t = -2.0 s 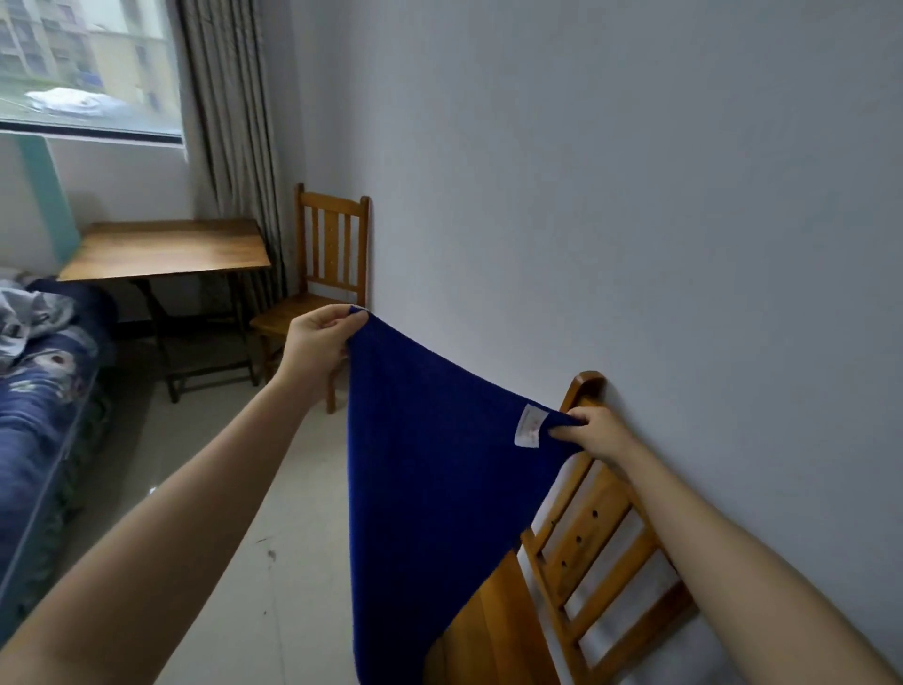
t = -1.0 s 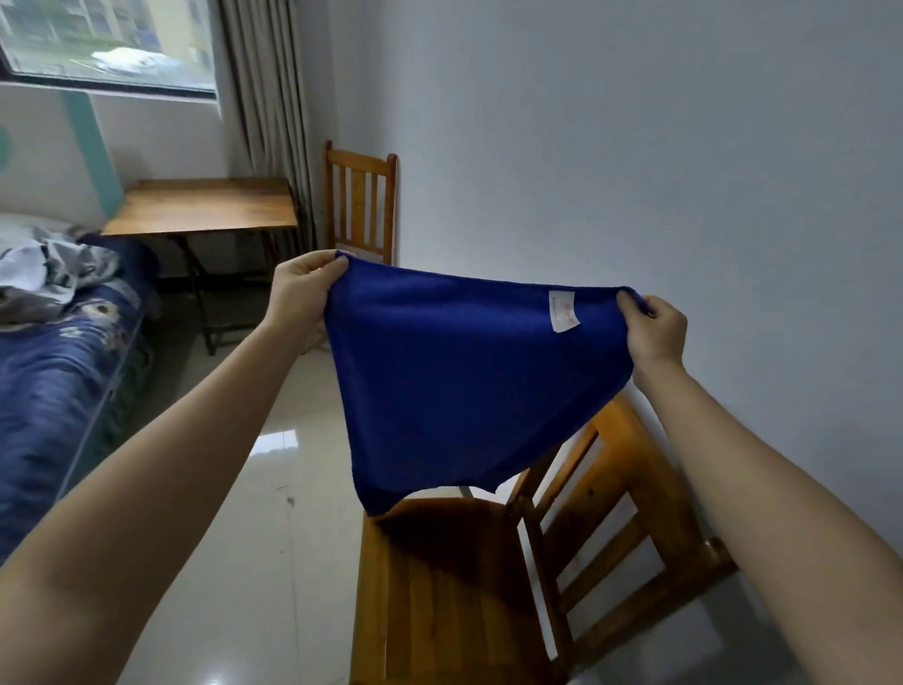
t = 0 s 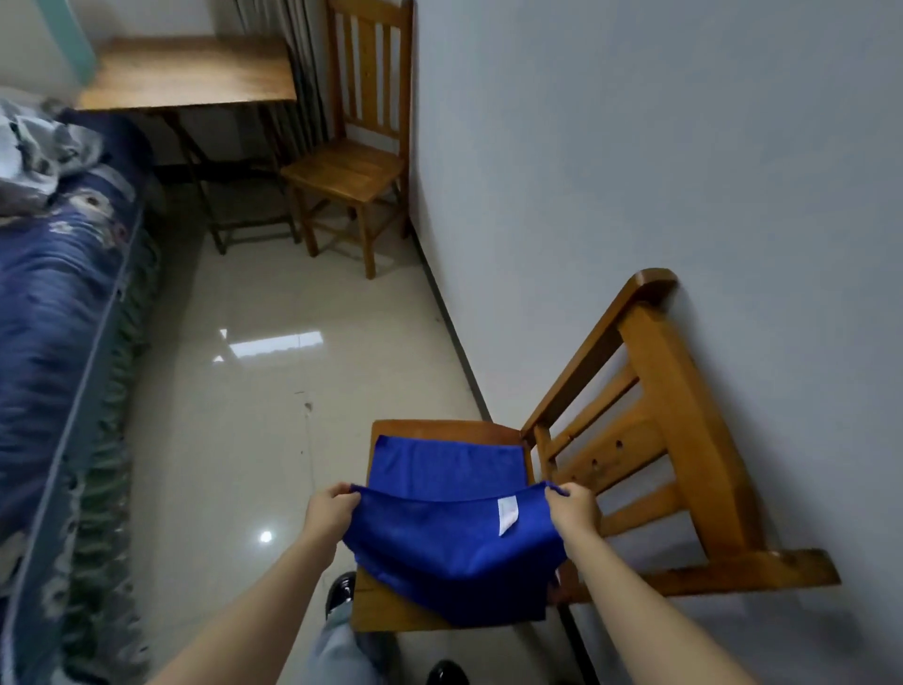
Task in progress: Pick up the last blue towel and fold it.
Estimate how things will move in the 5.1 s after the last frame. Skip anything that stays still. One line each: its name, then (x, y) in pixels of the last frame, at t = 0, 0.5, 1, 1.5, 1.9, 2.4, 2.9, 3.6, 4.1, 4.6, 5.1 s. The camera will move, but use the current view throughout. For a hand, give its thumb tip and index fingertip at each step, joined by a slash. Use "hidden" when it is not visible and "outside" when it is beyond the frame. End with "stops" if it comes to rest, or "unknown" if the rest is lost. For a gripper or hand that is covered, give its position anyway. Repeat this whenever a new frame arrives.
blue towel with white tag: (451, 540) (440, 500) (446, 508) (448, 514) (443, 445) (435, 372) (439, 492) stops
left hand: (354, 500)/(365, 497) (355, 449)/(364, 447) (374, 434)/(379, 430) (380, 445)/(384, 444) (361, 412)/(367, 406) (345, 399)/(351, 389) (355, 571)/(358, 564) (380, 448)/(379, 453) (383, 438)/(386, 434) (404, 435)/(400, 436) (386, 442)/(383, 427)
right hand: (551, 490)/(549, 502) (539, 468)/(531, 480) (520, 447)/(519, 453) (508, 456)/(508, 444) (523, 413)/(520, 405) (533, 396)/(535, 382) (508, 556)/(508, 549) (446, 476)/(444, 453) (447, 481)/(443, 458) (448, 481)/(444, 457) (453, 470)/(455, 451)

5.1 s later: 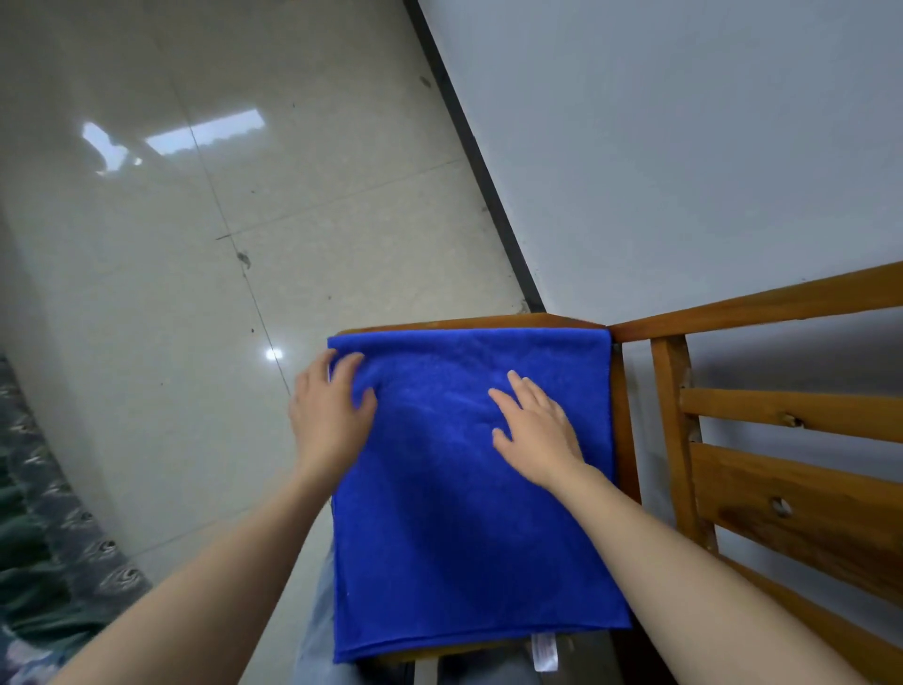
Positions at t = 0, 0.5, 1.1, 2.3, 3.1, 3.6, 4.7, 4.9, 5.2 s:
blue towel with white tag: (476, 483) (472, 471) (475, 467) (467, 407) (427, 430) (406, 424) (412, 434) (413, 445) (422, 455)
left hand: (364, 383)/(351, 350) (376, 609)/(343, 558) (332, 590)/(346, 567) (356, 433)/(316, 409) (368, 427)/(373, 406) (338, 366)/(365, 378) (382, 520)/(392, 444) (374, 558)/(392, 460) (359, 545)/(396, 483)
right hand: (494, 420)/(493, 376) outside/(585, 641) (607, 567)/(603, 553) (575, 424)/(619, 400) (450, 442)/(473, 443) (336, 458)/(350, 459) (449, 530)/(450, 457) (462, 554)/(450, 471) (479, 541)/(460, 503)

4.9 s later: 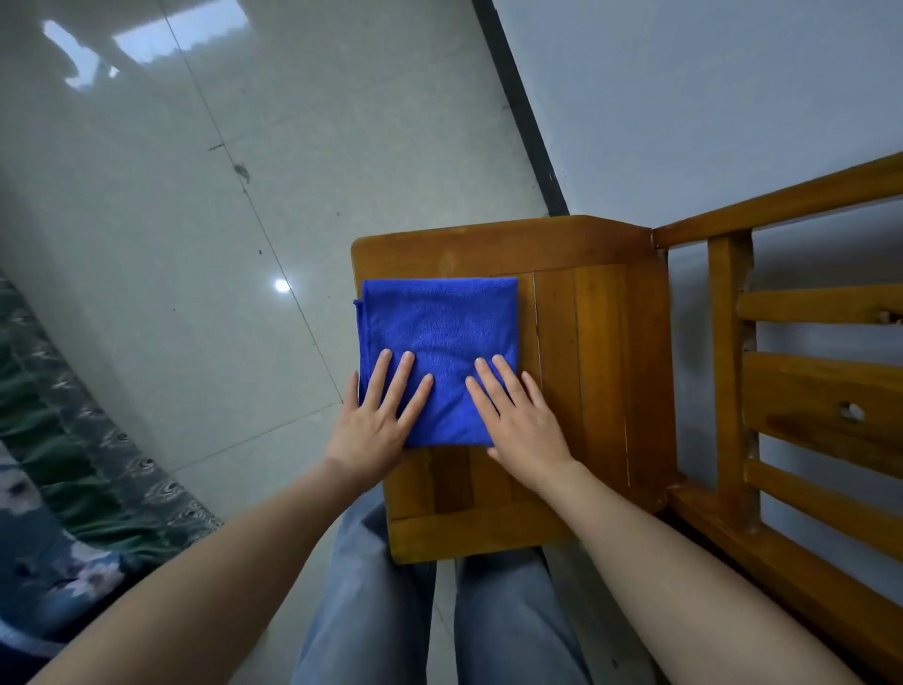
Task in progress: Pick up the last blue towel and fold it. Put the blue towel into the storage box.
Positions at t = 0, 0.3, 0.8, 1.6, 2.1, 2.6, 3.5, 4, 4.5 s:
blue towel with white tag: (439, 360) (449, 369) (619, 336) hidden hidden hidden hidden hidden hidden
left hand: (404, 467)/(419, 374) (389, 455)/(423, 396) (445, 395)/(525, 318) unknown
right hand: (491, 464)/(478, 385) (508, 452)/(489, 415) (728, 368)/(695, 344) unknown

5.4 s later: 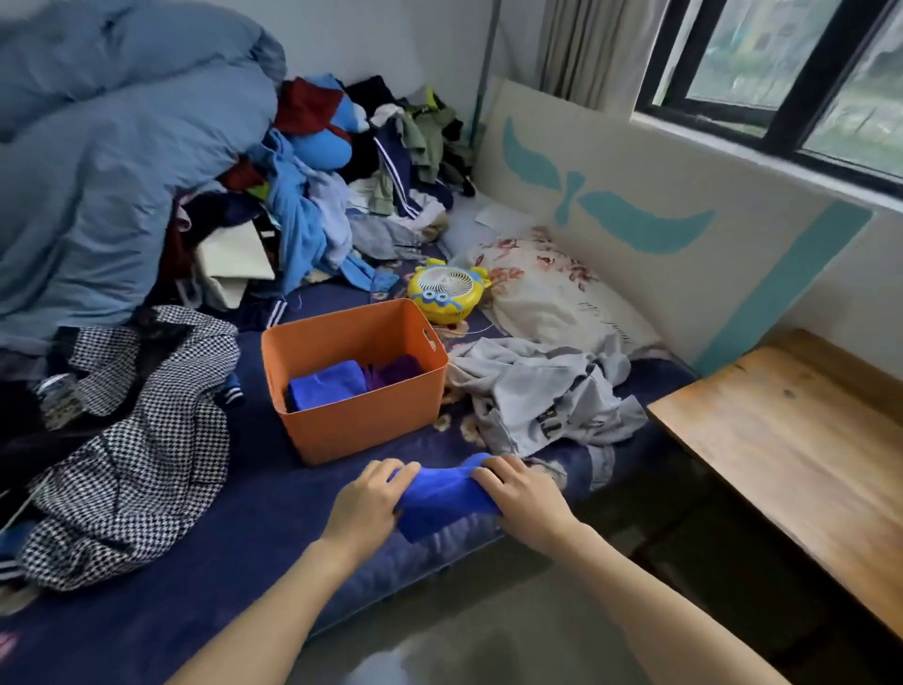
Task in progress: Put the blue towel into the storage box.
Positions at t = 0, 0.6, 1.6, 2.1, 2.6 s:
blue towel with white tag: (444, 496) (406, 346) (384, 308) (398, 366) (398, 376)
left hand: (390, 536)/(417, 478) (365, 390)/(379, 340) (355, 309)/(361, 297) (399, 394)/(396, 396) (381, 369)/(354, 369)
right hand: (494, 525)/(473, 479) (443, 355)/(423, 328) (406, 301)/(396, 295) (416, 373)/(408, 374) (406, 371)/(395, 359)

